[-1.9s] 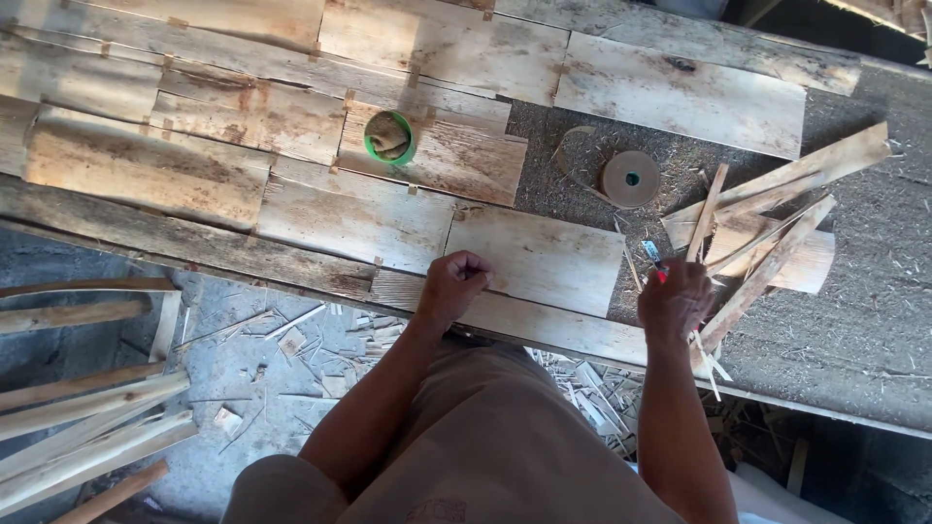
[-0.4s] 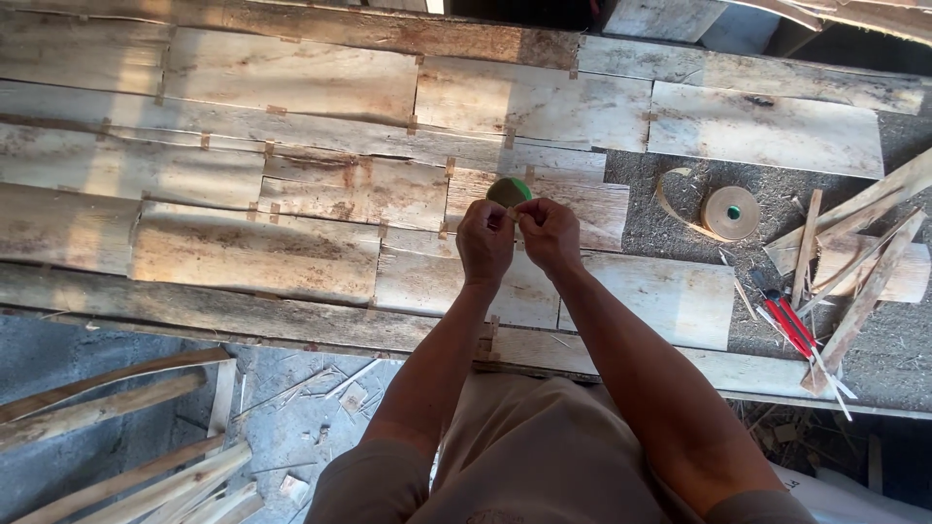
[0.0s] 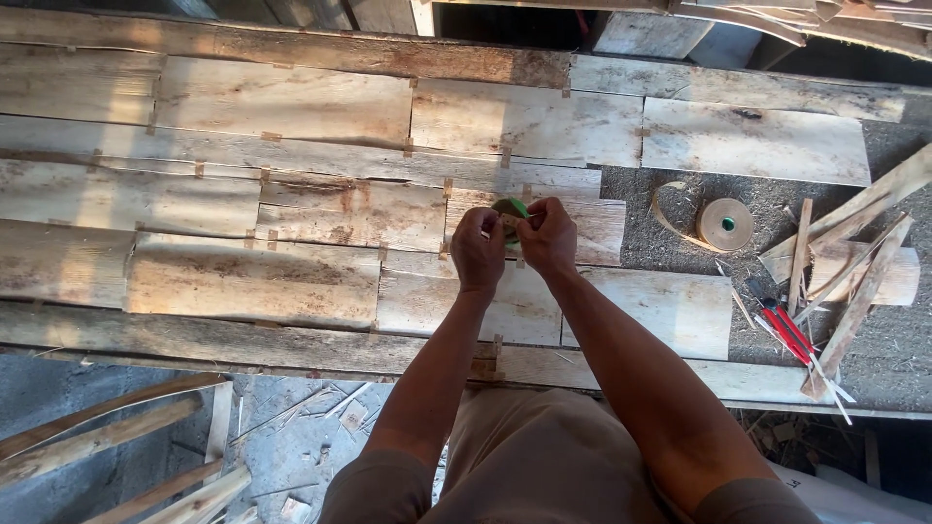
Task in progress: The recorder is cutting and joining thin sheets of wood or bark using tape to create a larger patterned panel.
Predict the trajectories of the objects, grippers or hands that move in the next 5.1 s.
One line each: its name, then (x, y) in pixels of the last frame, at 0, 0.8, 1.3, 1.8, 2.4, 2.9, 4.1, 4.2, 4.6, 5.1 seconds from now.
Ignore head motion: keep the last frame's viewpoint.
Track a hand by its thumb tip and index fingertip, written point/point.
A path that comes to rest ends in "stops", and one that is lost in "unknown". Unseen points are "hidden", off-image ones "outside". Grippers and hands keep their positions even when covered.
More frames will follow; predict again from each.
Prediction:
short piece of brown tape: (511, 218) (520, 225) (513, 218) (511, 225) (502, 221) (534, 243) (579, 340) (575, 345) (551, 329) (553, 341)
left hand: (497, 220)/(494, 215) (509, 215)/(474, 213) (502, 210)/(492, 205) (498, 218)/(489, 208) (491, 219)/(478, 210) (526, 248)/(523, 247) (558, 392)/(564, 370) (557, 400)/(555, 383) (554, 394)/(553, 371) (561, 399)/(558, 361)
right hand: (518, 220)/(532, 212) (525, 225)/(544, 216) (524, 219)/(539, 201) (522, 213)/(536, 202) (521, 212)/(526, 212) (548, 240)/(547, 243) (592, 330)/(590, 332) (587, 335)/(585, 334) (559, 334)/(559, 332) (554, 327)/(555, 327)

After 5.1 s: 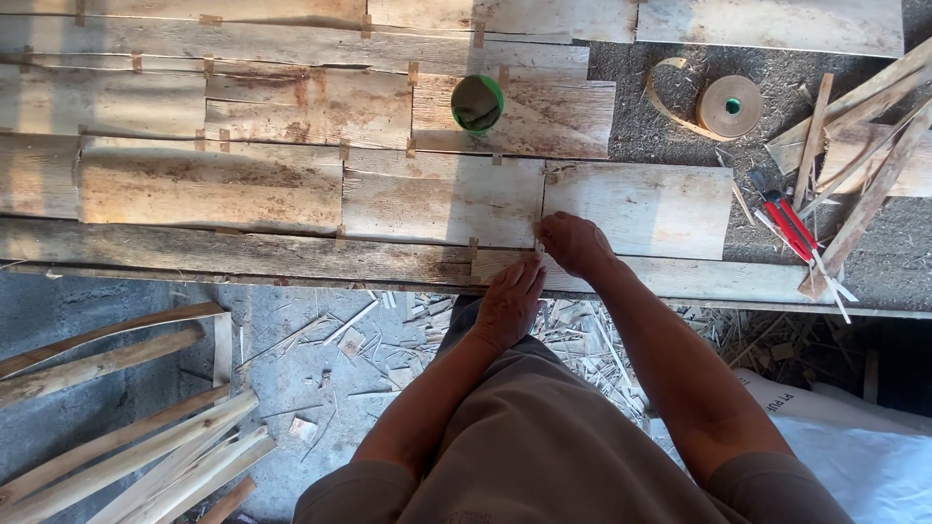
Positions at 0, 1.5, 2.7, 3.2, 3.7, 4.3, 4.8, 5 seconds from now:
left hand: (545, 307)/(543, 268) (541, 312)/(539, 270) (541, 312)/(542, 271) (520, 297)/(522, 270) (486, 274)/(477, 282) (570, 199)/(563, 200) (639, 109)/(633, 106) (641, 108)/(633, 104)
right hand: (541, 234)/(542, 235) (543, 239)/(553, 230) (536, 237)/(553, 234) (540, 267)/(540, 244) (638, 241)/(648, 233) (776, 229)/(786, 214) (782, 233)/(792, 224) (792, 240)/(804, 234)

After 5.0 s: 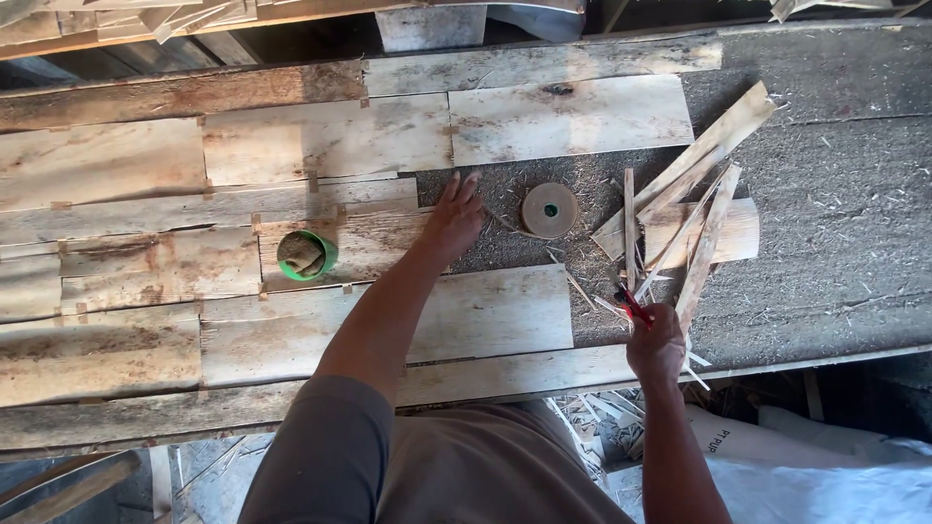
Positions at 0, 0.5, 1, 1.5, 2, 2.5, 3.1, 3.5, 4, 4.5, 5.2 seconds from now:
red utility knife: (632, 304) (569, 287) (524, 298) (516, 302) (511, 302) (507, 300) (616, 287) (633, 302) (624, 285) stops
short piece of brown tape: hidden hidden hidden hidden hidden (481, 278) (451, 276) (423, 305) (352, 299) (295, 295) (323, 258)
left hand: (476, 221)/(471, 217) (478, 258)/(488, 245) (478, 289)/(486, 269) (479, 297)/(487, 274) (483, 290)/(493, 272) (486, 289)/(499, 267) (450, 288)/(447, 259) (427, 312)/(425, 282) (356, 307)/(315, 272) (291, 301)/(233, 262) (313, 255)/(283, 256)
right hand: (639, 318)/(647, 312) (581, 309)/(589, 301) (542, 314)/(549, 303) (533, 315)/(541, 312) (527, 315)/(535, 312) (517, 314)/(526, 313) (621, 310)/(629, 303) (574, 287)/(577, 280) (366, 305)/(368, 299) (313, 292)/(317, 289) (314, 255)/(328, 255)

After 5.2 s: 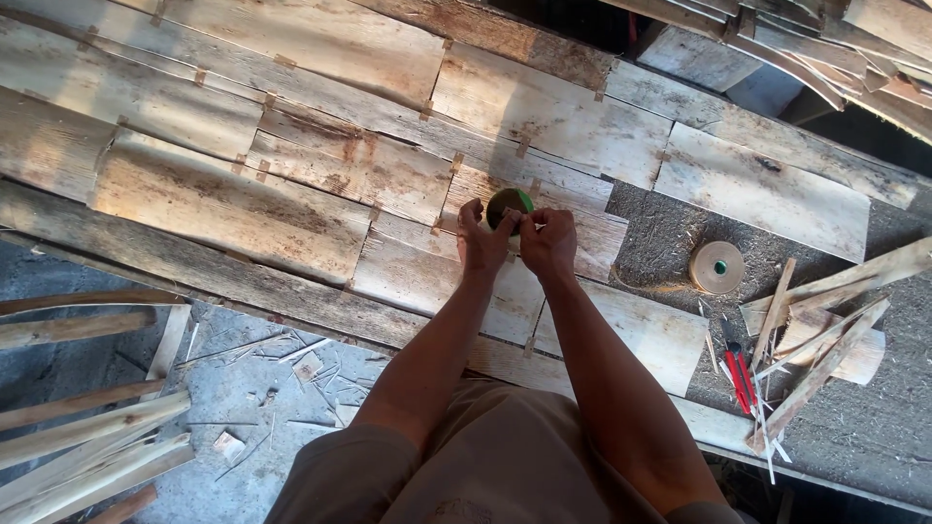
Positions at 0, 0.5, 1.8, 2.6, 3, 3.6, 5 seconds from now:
short piece of brown tape: (524, 223) (531, 220) (513, 208) (556, 256) (583, 270) (576, 270) (576, 266)
left hand: (517, 215)/(478, 200) (506, 207)/(477, 200) (506, 205)/(500, 211) (556, 261)/(550, 266) (567, 291)/(562, 284) (568, 325)/(576, 289) (571, 324)/(579, 283)
right hand: (525, 217)/(531, 222) (537, 220)/(543, 224) (532, 203)/(537, 205) (568, 260)/(564, 255) (591, 260)/(593, 260) (580, 257)/(578, 255) (578, 257)/(595, 259)

